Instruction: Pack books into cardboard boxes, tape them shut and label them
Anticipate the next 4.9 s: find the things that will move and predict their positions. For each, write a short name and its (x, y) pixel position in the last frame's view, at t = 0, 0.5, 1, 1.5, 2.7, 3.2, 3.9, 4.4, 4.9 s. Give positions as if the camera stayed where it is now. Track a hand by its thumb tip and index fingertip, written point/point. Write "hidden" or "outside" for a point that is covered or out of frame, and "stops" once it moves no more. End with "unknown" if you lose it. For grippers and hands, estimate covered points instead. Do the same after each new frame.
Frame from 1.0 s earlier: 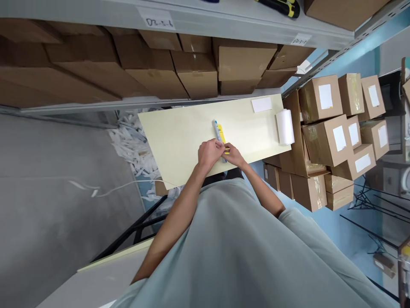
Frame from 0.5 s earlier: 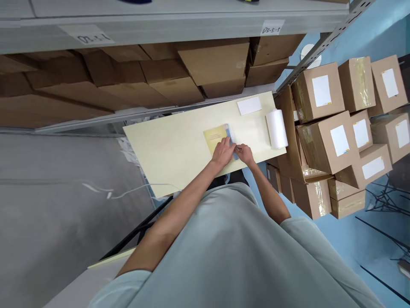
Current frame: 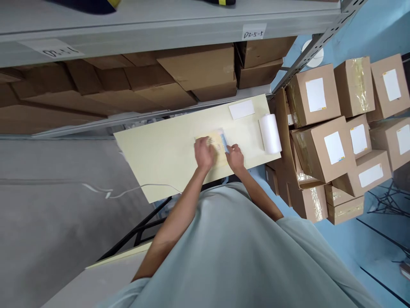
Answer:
yellow book with blue spine: (216, 146) (212, 149) (211, 147) (207, 149) stops
slim black and yellow utility knife: (221, 2) (221, 2) (221, 2) (221, 2) (233, 141) (227, 136) (232, 150) (239, 175) (245, 127)
left hand: (212, 147)/(211, 139) (201, 156)/(201, 154) (208, 163)/(206, 151) (203, 101)/(207, 85) (223, 144)/(221, 133) (223, 143)/(221, 131) (225, 145)/(222, 130) (225, 145)/(222, 130) (222, 131)/(219, 119)
right hand: (227, 152)/(226, 147) (226, 153)/(224, 146) (226, 156)/(223, 152) (188, 13)/outside (231, 146)/(233, 138) (228, 142)/(228, 134) (236, 161)/(232, 151) (243, 183)/(240, 173) (246, 135)/(245, 122)

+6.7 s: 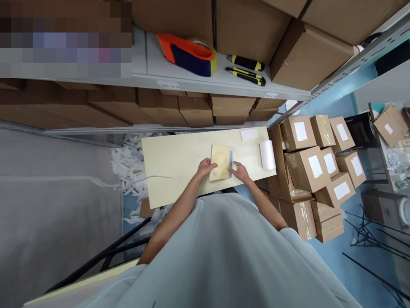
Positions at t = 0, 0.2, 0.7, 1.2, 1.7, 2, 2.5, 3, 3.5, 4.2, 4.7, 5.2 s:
yellow book with blue spine: (221, 163) (208, 160) (177, 152) (180, 143) (168, 144) (165, 146) (163, 141) (168, 154) (168, 155) (163, 155) (160, 153) (160, 153)
left hand: (218, 165)/(212, 163) (203, 165)/(199, 159) (161, 159)/(145, 150) (165, 150)/(175, 149) (137, 151)/(136, 141) (141, 157)/(151, 153) (158, 164)/(157, 149) (129, 154)/(141, 152) (143, 150)/(145, 154) (132, 156)/(131, 154) (96, 257)/(98, 253) outside

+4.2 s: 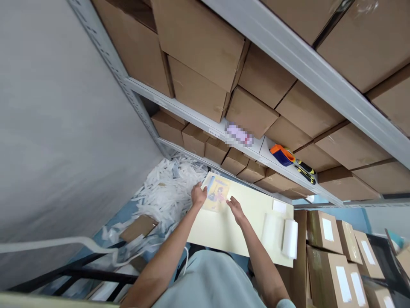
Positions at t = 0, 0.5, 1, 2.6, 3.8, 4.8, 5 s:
left hand: (206, 187)/(205, 184) (150, 273)/(151, 269) outside unknown
right hand: (224, 199)/(228, 195) (211, 230)/(208, 215) outside unknown

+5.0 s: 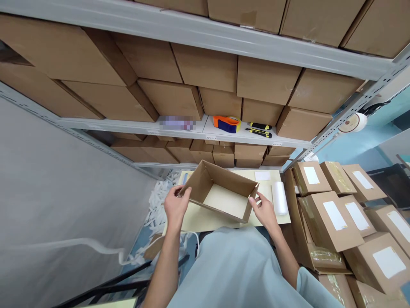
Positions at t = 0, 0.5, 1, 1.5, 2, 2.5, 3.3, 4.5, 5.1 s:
brown cardboard box: (222, 193) (226, 194) (231, 194) (232, 194) (231, 193) (235, 193) (235, 195) (231, 191) (228, 196)
left hand: (189, 187)/(185, 187) (189, 199)/(191, 198) (207, 207)/(209, 200) (204, 213)/(206, 205) (210, 214)/(213, 208) (224, 194)/(203, 180) (220, 189)/(217, 188) (216, 180)/(213, 180) (220, 141)/(219, 137)
right hand: (250, 198)/(253, 192) (261, 183)/(259, 187) (251, 193)/(252, 187) (249, 193)/(253, 176) (248, 190)/(253, 173) (257, 183)/(270, 171) (254, 192)/(259, 191) (253, 181)/(255, 183) (230, 142)/(230, 133)

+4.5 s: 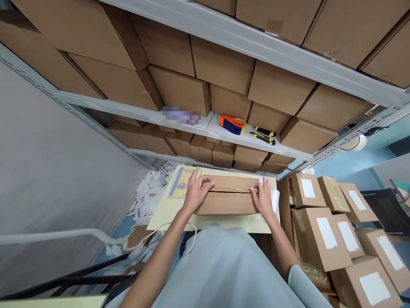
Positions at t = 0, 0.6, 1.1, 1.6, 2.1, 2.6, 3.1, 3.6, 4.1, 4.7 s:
orange and blue tape dispenser: (233, 125) (233, 125) (227, 123) (227, 150) (219, 183) (217, 201) (216, 205) (213, 212) (218, 204) (235, 186)
left hand: (213, 181)/(210, 180) (225, 142)/(224, 137) (217, 134)/(218, 131) (218, 167)/(218, 165) (193, 187)/(196, 175) (188, 219)/(202, 210) (193, 210)/(201, 203) (189, 208)/(193, 202) (177, 196)/(181, 199) (190, 189)/(188, 193)
right hand: (251, 187)/(253, 189) (235, 144)/(235, 135) (231, 132)/(229, 126) (224, 166)/(223, 157) (212, 199)/(210, 187) (220, 218)/(222, 209) (222, 218)/(225, 207) (210, 227)/(222, 218) (215, 214)/(230, 210) (233, 191)/(245, 192)

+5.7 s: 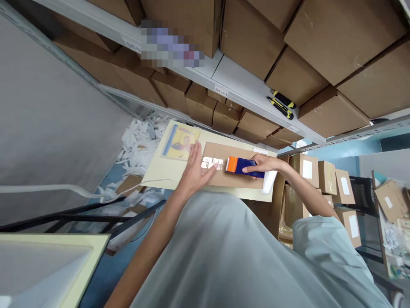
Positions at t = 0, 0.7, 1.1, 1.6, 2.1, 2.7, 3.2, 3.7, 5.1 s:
brown cardboard box: (227, 166) (227, 166) (227, 166) (227, 166) (227, 166) (227, 166) (231, 165) (230, 165) (243, 162)
orange and blue tape dispenser: (245, 167) (282, 171) (293, 172) (275, 172) (265, 108) (247, 83) (251, 85) stops
left hand: (216, 164)/(202, 142) (236, 177)/(221, 147) (239, 178)/(222, 148) (235, 177)/(221, 149) (268, 138)/(270, 107) (251, 128)/(249, 98) (226, 159)/(207, 145) (214, 157)/(211, 157) (215, 148)/(209, 139)
right hand: (242, 175)/(252, 175) (285, 177)/(289, 176) (290, 179)/(299, 180) (275, 178)/(276, 174) (272, 122)/(272, 115) (248, 88)/(249, 81) (241, 166)/(244, 153) (261, 166)/(265, 158) (285, 173)/(272, 164)

